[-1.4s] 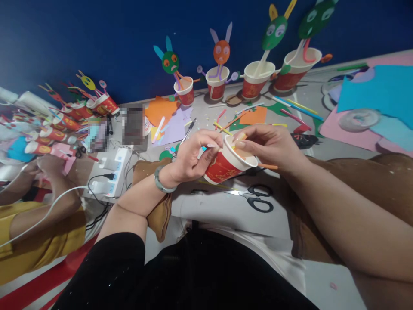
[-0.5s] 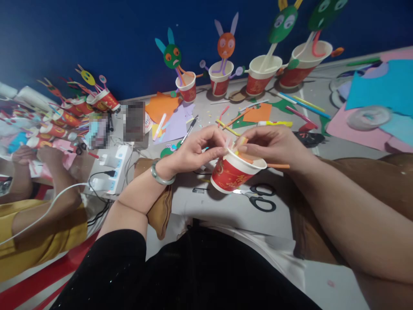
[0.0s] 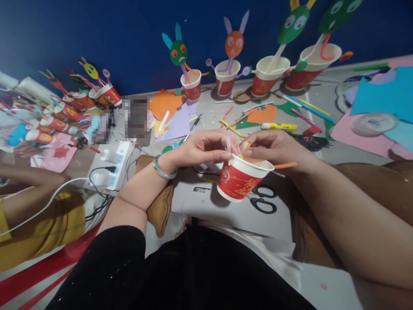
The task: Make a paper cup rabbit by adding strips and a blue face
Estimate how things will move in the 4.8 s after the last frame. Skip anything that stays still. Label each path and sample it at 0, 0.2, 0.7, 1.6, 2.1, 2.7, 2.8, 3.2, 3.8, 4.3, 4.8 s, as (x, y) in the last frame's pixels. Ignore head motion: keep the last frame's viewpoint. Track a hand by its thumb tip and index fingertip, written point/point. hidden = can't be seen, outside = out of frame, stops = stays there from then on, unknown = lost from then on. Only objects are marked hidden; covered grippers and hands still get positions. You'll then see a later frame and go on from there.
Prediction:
red paper cup with straws: (241, 177) (242, 185) (236, 185) (235, 144) (234, 144) (232, 146) (232, 146) (233, 144) (231, 146) stops
left hand: (237, 161)/(228, 159) (234, 180)/(230, 169) (235, 183)/(228, 168) (231, 133)/(224, 132) (233, 135)/(222, 136) (223, 133)/(219, 138) (222, 133)/(218, 139) (228, 129)/(221, 136) (230, 132)/(219, 139) (226, 127)/(218, 133) (227, 128)/(219, 135)
right hand: (237, 155)/(242, 152) (237, 160)/(239, 157) (233, 162)/(235, 159) (240, 134)/(253, 131) (238, 136)/(247, 135) (239, 138)/(243, 137) (240, 139)/(242, 137) (241, 137)/(244, 135) (240, 139)/(242, 137) (239, 140)/(241, 139) (238, 142)/(240, 141)

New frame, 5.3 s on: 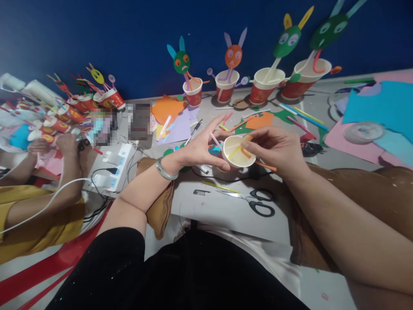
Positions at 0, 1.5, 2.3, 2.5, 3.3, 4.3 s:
red paper cup with straws: (237, 152) (233, 145) (231, 145) (230, 144) (229, 150) (229, 154)
left hand: (229, 172)/(234, 115) (234, 164)/(234, 126) (232, 165)/(234, 127) (231, 164)/(234, 126) (230, 164)/(227, 138) (232, 171)/(232, 153)
right hand: (236, 145)/(245, 141) (255, 135)/(254, 143) (254, 135)/(239, 132) (255, 137)/(238, 129) (251, 136)/(243, 138) (241, 144)/(240, 138)

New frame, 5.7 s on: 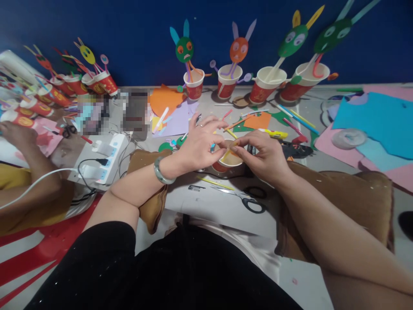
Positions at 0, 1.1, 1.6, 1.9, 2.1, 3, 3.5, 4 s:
red paper cup with straws: (228, 159) (228, 145) (218, 126) (222, 137) (226, 150) (227, 153) (224, 154) (216, 158)
yellow glue tube: (276, 134) (276, 134) (276, 134) (276, 134) (279, 132) (295, 116) (267, 134) (255, 137)
left hand: (224, 148)/(222, 153) (232, 160)/(241, 124) (223, 129)/(229, 105) (227, 142)/(236, 115) (231, 161)/(243, 127) (239, 158)/(238, 132) (239, 165)/(238, 134) (240, 138)/(235, 136)
right hand: (230, 146)/(232, 149) (250, 132)/(248, 122) (333, 128)/(336, 124) (282, 137)/(289, 135) (269, 133)/(276, 135) (270, 121)/(274, 112) (247, 137)/(251, 129) (235, 147)/(239, 129)

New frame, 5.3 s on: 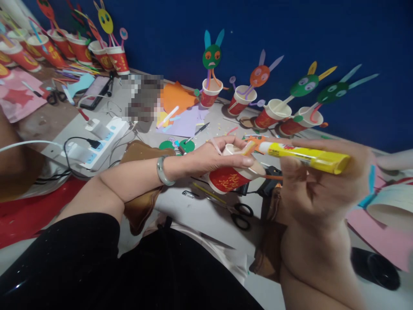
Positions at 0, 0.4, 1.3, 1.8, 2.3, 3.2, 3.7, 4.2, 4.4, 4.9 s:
yellow glue tube: (305, 156) (272, 162) (289, 153) (269, 161) (302, 153) (309, 152) (274, 157) (286, 156) (270, 159) (317, 146)
left hand: (263, 160)/(249, 152) (264, 169)/(248, 157) (264, 158)/(250, 151) (264, 170)/(250, 154) (261, 163)/(248, 150) (260, 166)/(249, 150) (259, 172)/(250, 152) (261, 166)/(248, 148) (260, 171)/(247, 151) (261, 171)/(247, 150)
right hand: (270, 158)/(289, 139) (248, 164)/(259, 151) (259, 159)/(272, 145) (247, 162)/(256, 149) (266, 155)/(291, 137) (275, 157)/(302, 136) (248, 160)/(261, 143) (260, 158)/(271, 141) (246, 161)/(255, 149) (285, 156)/(314, 128)

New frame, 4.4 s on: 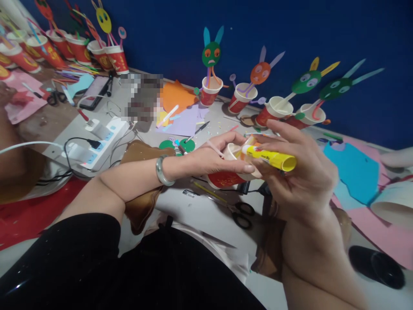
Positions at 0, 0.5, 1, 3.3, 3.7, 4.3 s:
red paper cup with straws: (229, 171) (230, 171) (229, 169) (229, 161) (228, 158) (226, 156)
yellow glue tube: (271, 158) (319, 143) (313, 149) (314, 165) (301, 161) (306, 165)
left hand: (260, 169)/(247, 150) (262, 169)/(248, 149) (259, 165)/(246, 149) (252, 146)/(238, 138) (253, 143)/(236, 138) (250, 140)/(237, 134)
right hand: (247, 160)/(255, 148) (286, 154)/(316, 125) (273, 158)/(309, 126) (311, 166)/(320, 168) (301, 159)/(309, 169) (266, 172)/(284, 166)

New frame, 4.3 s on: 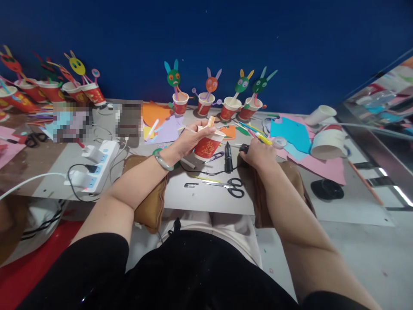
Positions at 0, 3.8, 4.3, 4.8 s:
red paper cup with straws: (208, 144) (208, 136) (207, 137) (201, 129)
black hot glue gun: (247, 151) (229, 116) (240, 110) (252, 102)
left hand: (220, 126)/(211, 127) (222, 127)/(211, 123) (221, 127)/(211, 123) (207, 110)/(199, 115)
right hand: (241, 152)/(251, 144) (230, 138)/(228, 128) unknown

